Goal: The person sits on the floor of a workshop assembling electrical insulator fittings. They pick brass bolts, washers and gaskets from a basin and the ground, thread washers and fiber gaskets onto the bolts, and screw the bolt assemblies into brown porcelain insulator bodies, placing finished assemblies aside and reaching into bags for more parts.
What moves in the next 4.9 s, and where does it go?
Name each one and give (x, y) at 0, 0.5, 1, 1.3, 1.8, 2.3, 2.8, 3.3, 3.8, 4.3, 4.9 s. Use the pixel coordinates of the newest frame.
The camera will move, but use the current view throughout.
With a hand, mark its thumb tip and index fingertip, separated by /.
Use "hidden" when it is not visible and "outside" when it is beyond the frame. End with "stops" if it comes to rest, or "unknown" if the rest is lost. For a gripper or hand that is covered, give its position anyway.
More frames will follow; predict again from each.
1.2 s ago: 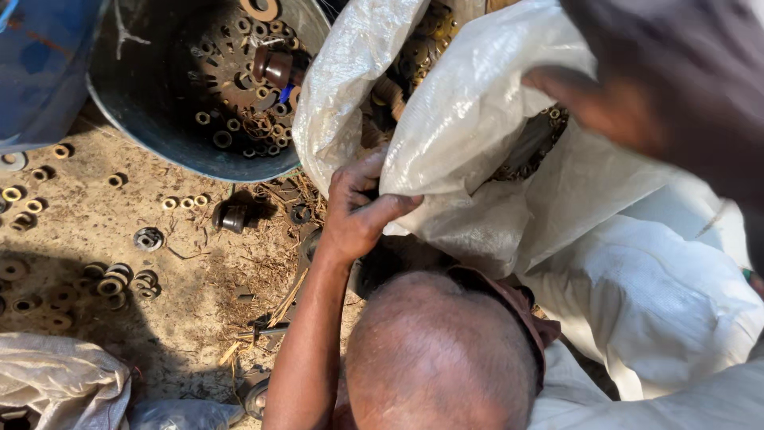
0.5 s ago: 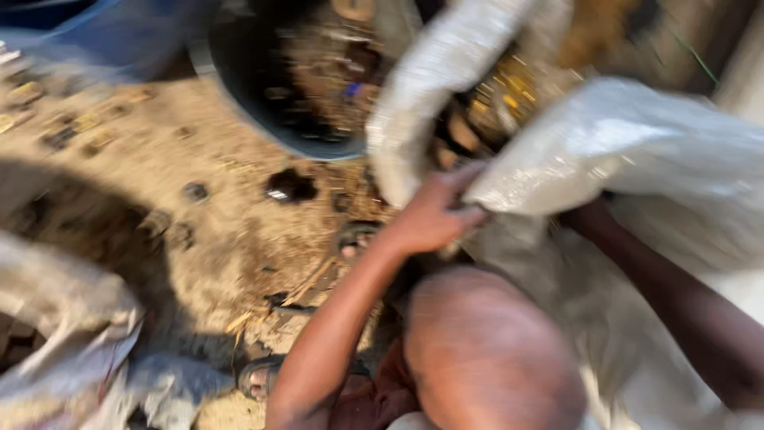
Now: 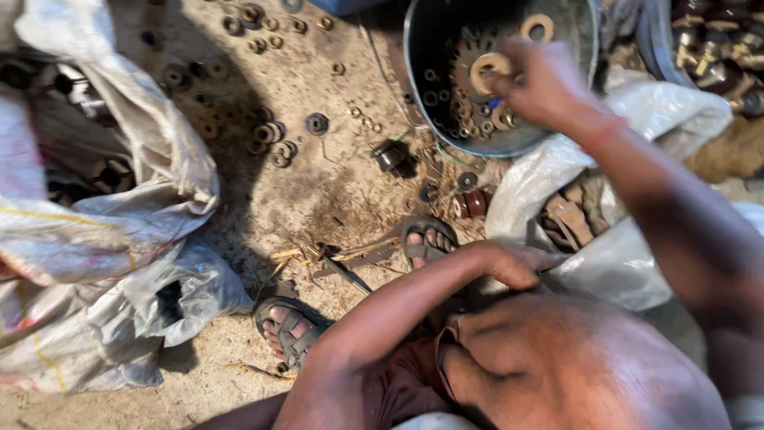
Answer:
translucent white plastic sack: (609, 203) (508, 220) stops
long brass bolt: (349, 275) (349, 275) (335, 290) (320, 279) (290, 257) (279, 253) (292, 244) (337, 243) (332, 225) (327, 235) (345, 212)
tan fiber ring gasket: (489, 73) (459, 83) stops
small brown washer: hidden (473, 125) (473, 125) (473, 125) (473, 125) (473, 125) (473, 125) (473, 125) (473, 125) (473, 125) (405, 128)
left hand: (551, 297)/(571, 265) (270, 351)/(266, 328) (313, 286)/(309, 279) (299, 248)/(325, 250) (287, 265)/(303, 250) (310, 275)/(315, 272) (311, 269)/(330, 287) (337, 267)/(347, 282) (331, 244)/(338, 263) (323, 253)/(330, 272) (337, 235)/(349, 255)
right hand: (485, 85)/(492, 58) (437, 224)/(435, 224) (331, 268)/(323, 243) (324, 276)/(323, 260) (349, 234)/(342, 224) (310, 150)/(319, 146) outside (513, 112)/(540, 97) (506, 111)/(533, 99) (500, 106)/(498, 104) (423, 132)/(416, 103)

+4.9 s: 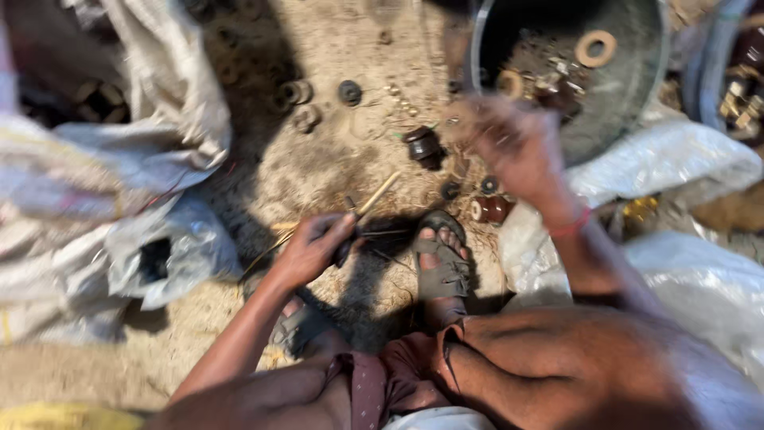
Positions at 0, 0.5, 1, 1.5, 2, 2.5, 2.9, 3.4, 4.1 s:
long brass bolt: (374, 198) (301, 207) (263, 202) (204, 140) (253, 200) (294, 229) (311, 216) (306, 218) (380, 204)
tan fiber ring gasket: (510, 85) (510, 85) (510, 85) (510, 85) (510, 85) (510, 85) (510, 85) (506, 93) (332, 233)
tan fiber ring gasket: (594, 48) (594, 48) (594, 48) (594, 48) (594, 48) (572, 43) (556, 39) (483, 105) (356, 221)
small brown washer: (461, 121) (315, 188) hidden hidden hidden hidden hidden hidden hidden
brown porcelain insulator body: hidden hidden hidden (204, 147) (267, 236) (296, 260) (310, 250) (311, 251) (344, 243)
left hand: (351, 219)/(357, 242) (265, 220)/(298, 181) (248, 235)/(273, 250) (211, 188)/(252, 186) (247, 234)/(283, 220) (287, 265)/(307, 252) (307, 251)/(320, 246) (305, 249)/(320, 243) (339, 224)/(365, 220)
right hand: (475, 129)/(475, 96) (328, 250)/(322, 237) (155, 29)/outside (203, 164)/(169, 100) outside (577, 38)/(584, 29) (547, 49)/(552, 51) (498, 106)/(510, 76) (369, 246)/(347, 185)

